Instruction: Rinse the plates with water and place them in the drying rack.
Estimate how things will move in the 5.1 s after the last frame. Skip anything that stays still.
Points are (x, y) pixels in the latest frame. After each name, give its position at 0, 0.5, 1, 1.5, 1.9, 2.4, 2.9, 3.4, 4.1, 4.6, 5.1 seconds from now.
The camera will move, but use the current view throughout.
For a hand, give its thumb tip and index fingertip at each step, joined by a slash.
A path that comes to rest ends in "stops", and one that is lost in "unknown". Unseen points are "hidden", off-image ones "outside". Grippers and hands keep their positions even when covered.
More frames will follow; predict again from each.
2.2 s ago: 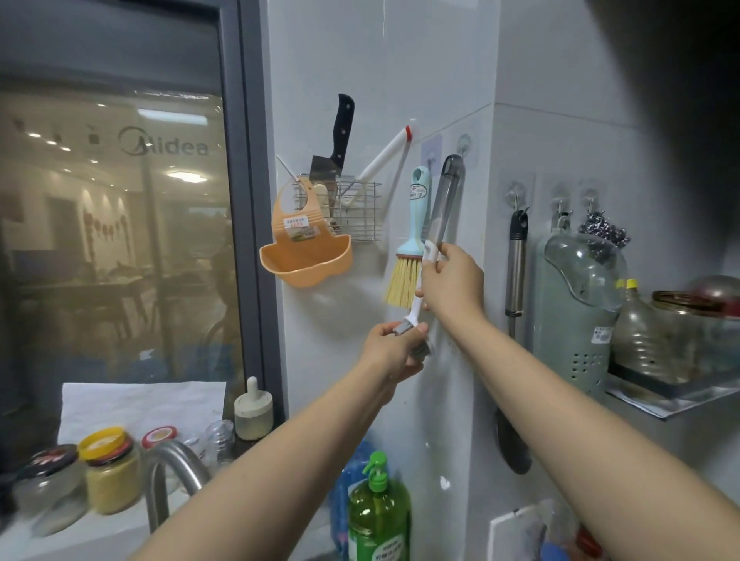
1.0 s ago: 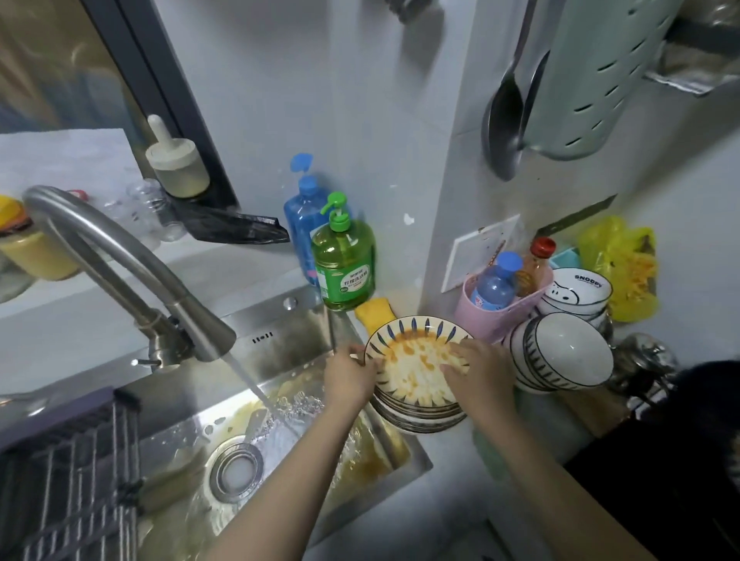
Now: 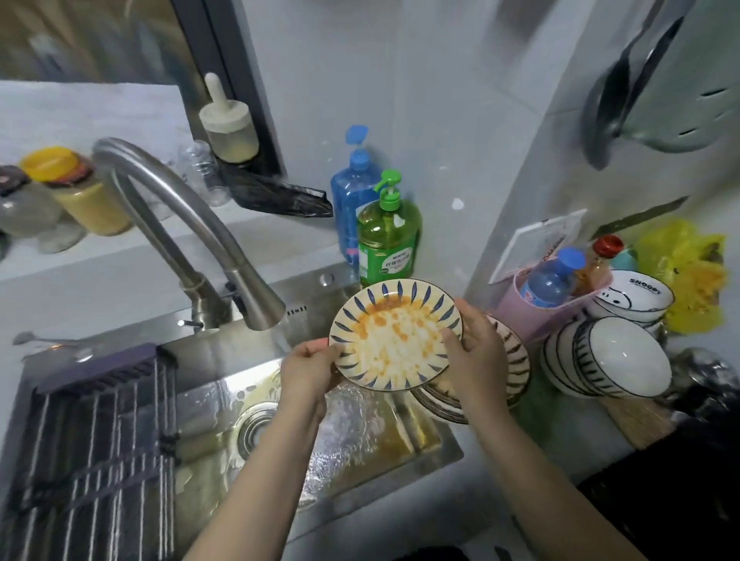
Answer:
white plate with blue petal rim: (395, 334) (299, 362) (265, 399) (264, 402) (281, 406) (277, 403) (281, 408) (289, 405) (295, 397) (286, 396) (296, 384)
left hand: (339, 350)/(335, 348) (249, 390)/(249, 386) (214, 373)/(232, 371) (222, 383)/(241, 385) (238, 389)/(261, 396) (236, 380)/(256, 388) (236, 385)/(257, 396) (243, 386)/(272, 398) (248, 374)/(272, 383) (246, 380)/(266, 386) (284, 370)/(284, 358)
right hand: (444, 328)/(449, 299) (348, 344)/(340, 335) (299, 387)/(305, 359) (274, 433)/(277, 407) (275, 418)/(277, 389) (289, 418)/(293, 398) (290, 415)/(300, 395) (260, 436)/(248, 425) (280, 435)/(268, 411) (269, 438)/(256, 423) (294, 402)/(290, 400)

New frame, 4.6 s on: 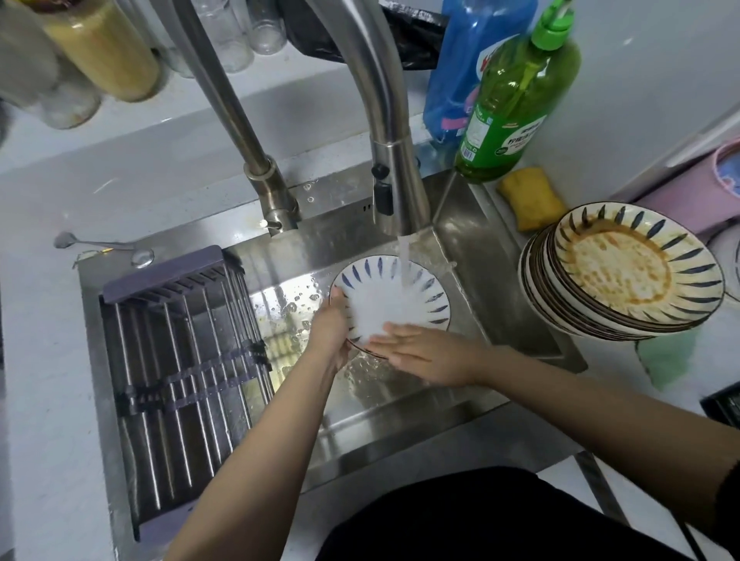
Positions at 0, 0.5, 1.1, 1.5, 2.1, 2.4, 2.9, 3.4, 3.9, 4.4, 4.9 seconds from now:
white plate with blue petal rim: (390, 307) (404, 294) (413, 308) (405, 310) (399, 291) (402, 300) (387, 311) (368, 313) (379, 316) (401, 306) (414, 297)
left hand: (339, 288)/(357, 294) (390, 278)/(380, 264) (395, 269)/(392, 247) (390, 273)/(390, 251) (375, 306)/(349, 305) (376, 286)/(348, 279) (371, 314)/(374, 304) (369, 318)/(371, 311) (383, 325)/(375, 319) (358, 287)/(345, 272) (383, 249)/(376, 265)
right hand: (386, 352)/(364, 335) (406, 315)/(400, 312) (420, 290)/(408, 286) (415, 289)/(404, 287) (411, 286)/(406, 283) (425, 284)/(409, 285) (421, 271)/(412, 272) (397, 291)/(415, 277) (405, 286)/(423, 279) (413, 301)/(410, 278) (408, 301)/(412, 267)

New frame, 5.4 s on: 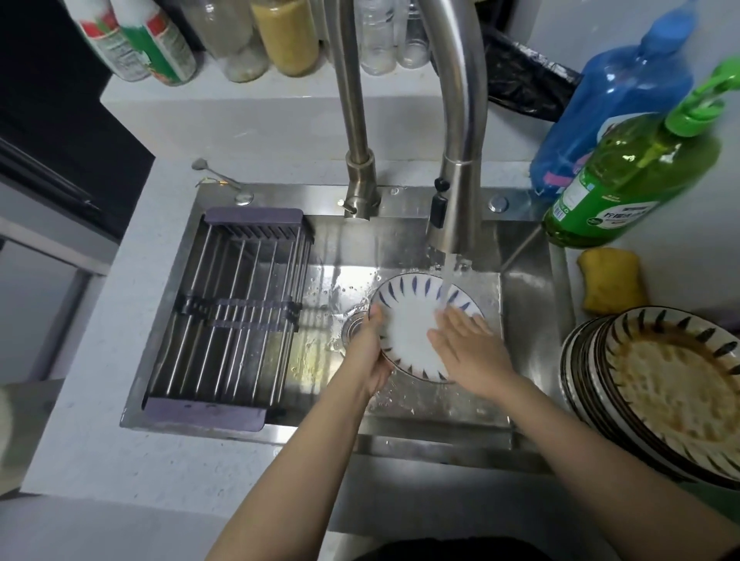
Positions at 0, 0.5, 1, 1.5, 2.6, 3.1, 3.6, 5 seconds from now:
white plate with blue petal rim: (425, 327) (393, 334) (329, 305) (271, 259) (280, 296) (259, 289) stops
white plate with blue petal rim: (682, 391) (682, 391) (682, 391) (682, 391) (682, 391) (682, 391) (682, 391) (733, 408)
left hand: (379, 303)/(398, 307) (350, 304)/(368, 300) (252, 271)/(283, 275) (197, 234)/(239, 260) (248, 298)/(239, 274) (263, 291)/(256, 264) (372, 323)/(386, 313) (649, 362)/(639, 374)
right hand: (427, 330)/(430, 307) (427, 371)/(410, 356) (370, 301)/(365, 299) (302, 246)/(306, 224) (278, 287)/(298, 253) (264, 288)/(286, 258) (408, 328)/(420, 302) (695, 429)/(668, 421)

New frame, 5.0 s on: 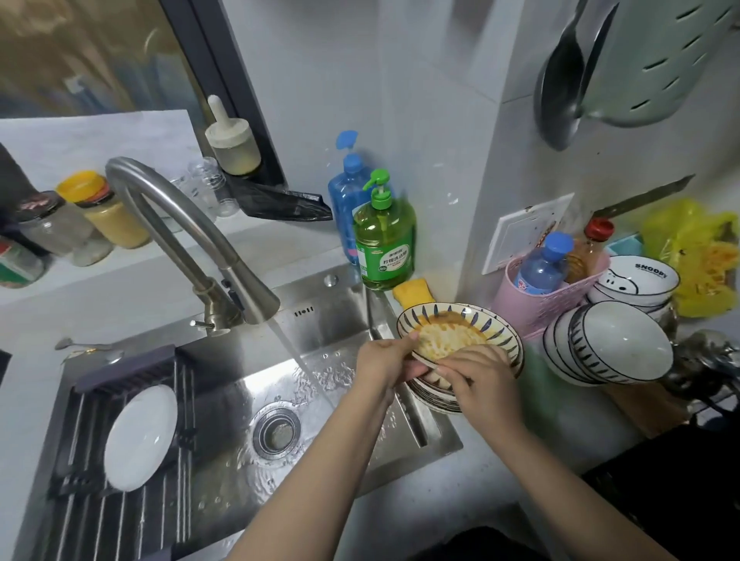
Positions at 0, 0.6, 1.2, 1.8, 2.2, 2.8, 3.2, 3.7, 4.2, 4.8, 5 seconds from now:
white plate with blue petal rim: (458, 341) (345, 342) (293, 390) (318, 414) (328, 404) (340, 400) (317, 387) (309, 387) (322, 390) (327, 390) (332, 397)
left hand: (417, 337)/(416, 347) (298, 373)/(313, 358) (219, 363)/(244, 373) (248, 375)/(267, 387) (254, 367)/(277, 375) (272, 360)/(295, 367) (254, 355)/(272, 356) (242, 362)/(261, 371) (252, 359)/(284, 381) (288, 356)/(284, 342) (283, 356)/(291, 344)
right hand: (442, 363)/(436, 367) (313, 386)/(311, 388) (274, 409)/(268, 405) (265, 407)/(267, 385) (289, 381)/(303, 359) (294, 376)/(311, 354) (293, 408)/(305, 395) (271, 413)/(272, 413) (242, 404)/(249, 386) (291, 383)/(292, 378) (301, 380)/(300, 374)

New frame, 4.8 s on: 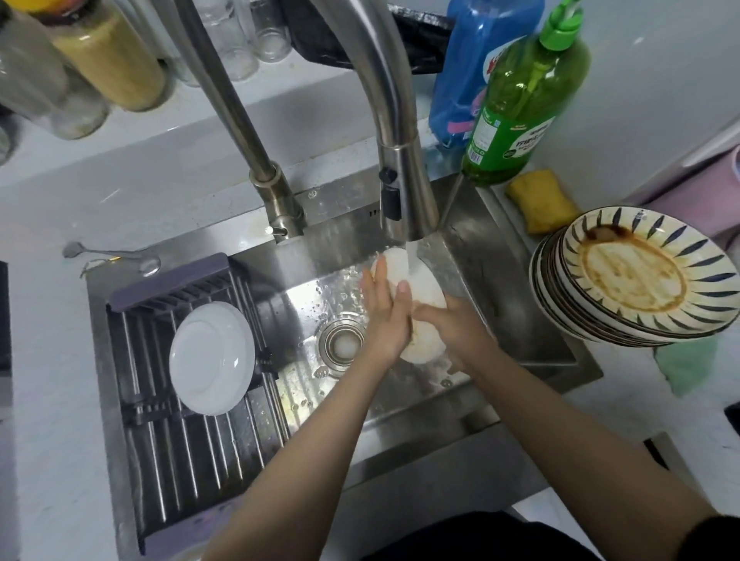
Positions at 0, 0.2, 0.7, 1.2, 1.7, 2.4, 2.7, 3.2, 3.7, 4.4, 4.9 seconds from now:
white plate with blue petal rim: (410, 305) (414, 313) (407, 302) (404, 303) (403, 323) (383, 323) (388, 317) (415, 345) (392, 320) (399, 312) (410, 319)
left hand: (402, 278)/(382, 256) (388, 276)/(386, 258) (376, 282)/(366, 284) (366, 276)/(364, 264) (374, 292)/(379, 300) (380, 322)/(378, 317) (388, 325)/(388, 319) (407, 351)/(401, 337) (356, 294)/(360, 305) (392, 275)/(397, 297) (367, 302)/(387, 305)
right hand: (408, 310)/(404, 302) (420, 307)/(411, 298) (417, 293)/(408, 287) (414, 295)/(404, 288) (423, 296)/(413, 300) (408, 301)/(429, 292) (399, 296)/(432, 276) (390, 276)/(410, 284) (428, 289)/(411, 290) (398, 315)/(402, 299) (399, 317)/(407, 286)

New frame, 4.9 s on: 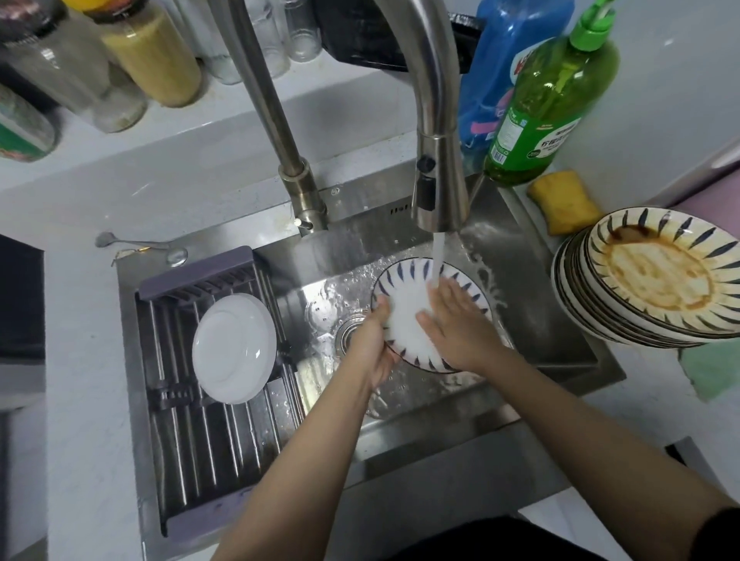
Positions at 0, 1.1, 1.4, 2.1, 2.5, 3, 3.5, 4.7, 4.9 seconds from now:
white plate with blue petal rim: (430, 315) (234, 314) (224, 344) (235, 349) (229, 352) stops
white plate with blue petal rim: (668, 273) (668, 273) (668, 273) (668, 273) (668, 273) (668, 273) (685, 277) (663, 273) (667, 267)
left hand: (388, 296)/(407, 301) (204, 323)/(193, 305) (197, 350)/(189, 353) (225, 367)/(204, 365) (269, 344)/(259, 326) (536, 319)/(555, 320) (652, 284)/(603, 299) (603, 242)/(590, 249) (606, 233)/(604, 236)
right hand: (419, 312)/(427, 283) (262, 295)/(255, 302) (244, 310)/(248, 306) (248, 316)/(261, 308) (293, 322)/(294, 310) (603, 304)/(592, 293) (731, 314)/(731, 294) (734, 292)/outside outside

